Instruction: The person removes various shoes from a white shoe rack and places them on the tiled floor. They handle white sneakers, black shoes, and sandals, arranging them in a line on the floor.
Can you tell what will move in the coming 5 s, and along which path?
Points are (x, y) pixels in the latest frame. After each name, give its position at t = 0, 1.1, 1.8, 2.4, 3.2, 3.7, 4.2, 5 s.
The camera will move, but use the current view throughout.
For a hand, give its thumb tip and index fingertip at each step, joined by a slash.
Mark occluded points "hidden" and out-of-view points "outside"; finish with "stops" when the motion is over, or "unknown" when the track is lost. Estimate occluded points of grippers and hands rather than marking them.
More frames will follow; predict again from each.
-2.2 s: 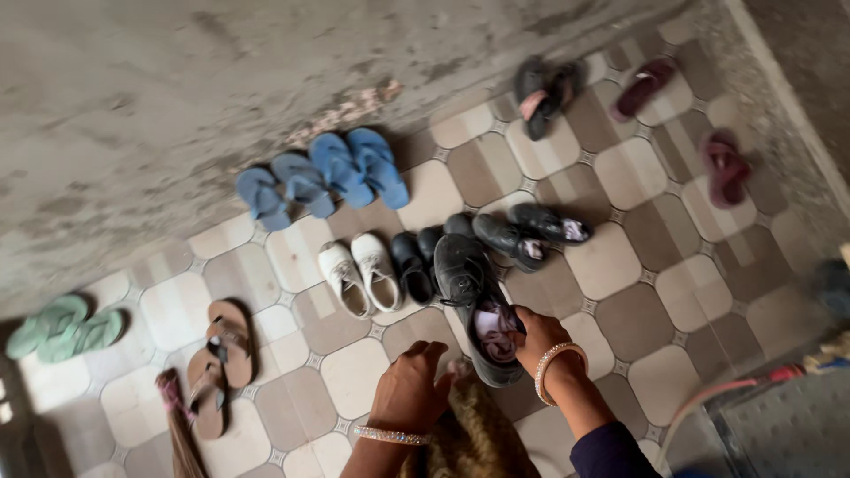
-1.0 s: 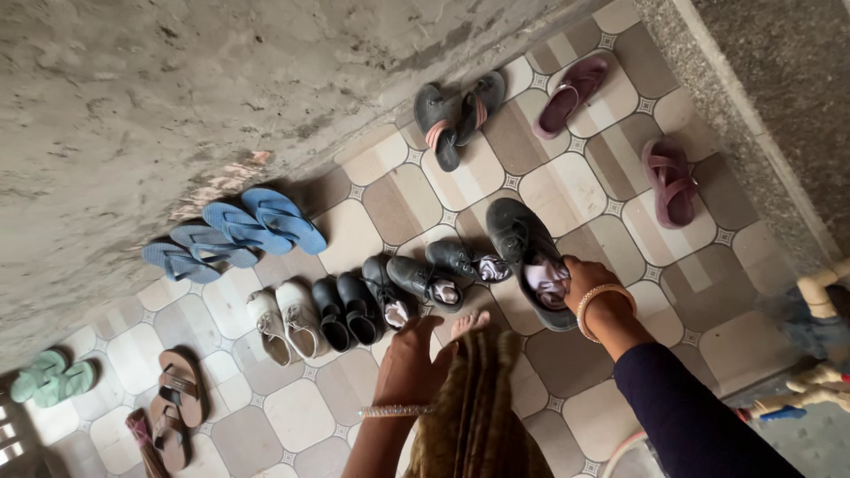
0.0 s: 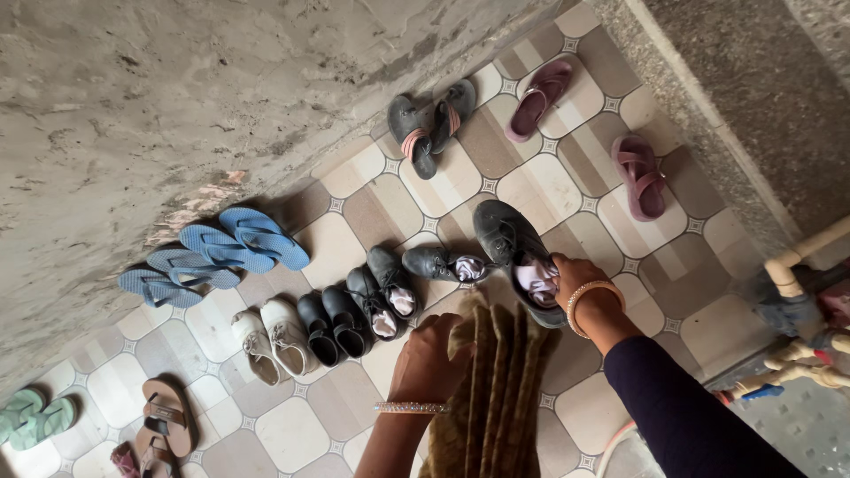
black lace-up shoe with sock inside: (522, 262) (486, 235) (472, 262) (487, 249) stops
left hand: (471, 346)/(459, 319) (437, 320)/(427, 303) (441, 304)/(427, 283) (366, 335)/(320, 287) outside outside outside outside
right hand: (564, 284)/(561, 269) (507, 229)/(513, 229) (482, 296)/(479, 275) (367, 297)/(355, 250) outside outside outside outside

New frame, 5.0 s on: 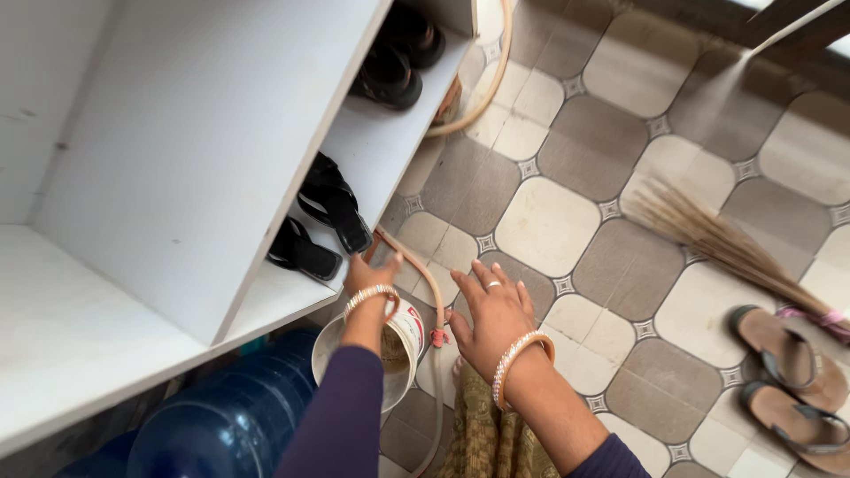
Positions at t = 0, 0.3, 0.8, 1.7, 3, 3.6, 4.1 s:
glossy black strappy sandal: (335, 203) (326, 188) (304, 186) (512, 229) outside outside outside
left hand: (402, 258)/(355, 253) (388, 232)/(358, 245) (363, 233)/(335, 244) (527, 318)/(497, 300) outside outside outside
right hand: (452, 317)/(457, 270) (454, 296)/(461, 256) (467, 291)/(473, 251) (536, 331)/(545, 304) outside outside outside

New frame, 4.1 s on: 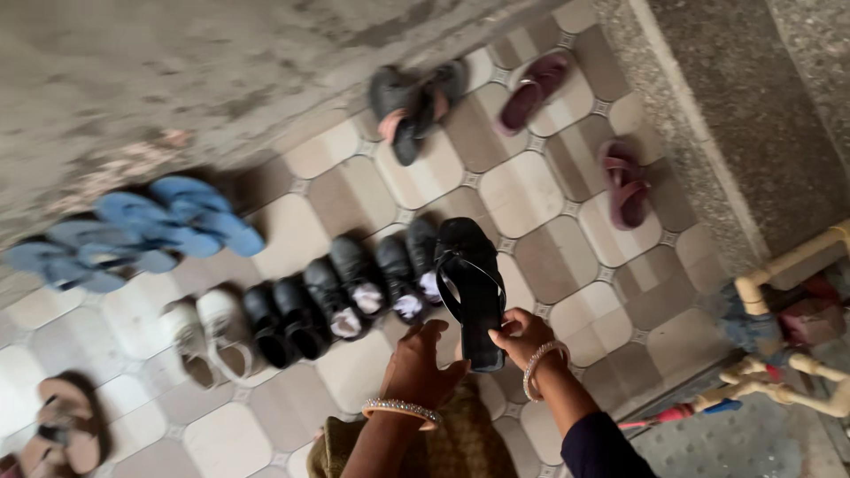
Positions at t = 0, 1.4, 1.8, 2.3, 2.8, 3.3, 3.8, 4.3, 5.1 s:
glossy black strappy sandal: (470, 289) (516, 244) stops
left hand: (466, 362)/(445, 326) (435, 332)/(407, 306) (286, 472)/(250, 458) outside outside outside outside outside outside
right hand: (491, 333)/(500, 323) (438, 287)/(439, 253) (252, 442)/(243, 406) outside outside outside outside outside outside

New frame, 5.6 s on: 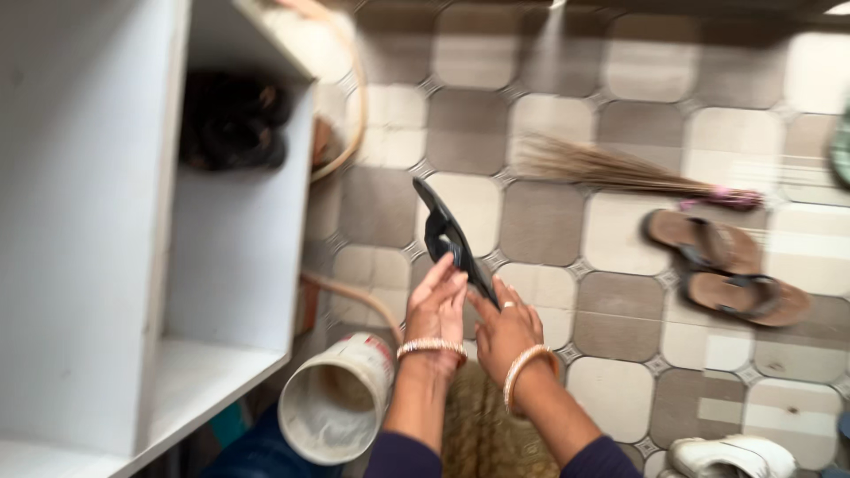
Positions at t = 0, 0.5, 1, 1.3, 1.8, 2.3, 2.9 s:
glossy black strappy sandal: (450, 239) (598, 277) (765, 428) outside outside outside outside
left hand: (459, 278)/(454, 254) (666, 375)/(627, 323) outside/(795, 452) outside outside outside outside
right hand: (480, 329)/(469, 293) (619, 386)/(621, 348) outside outside outside outside outside

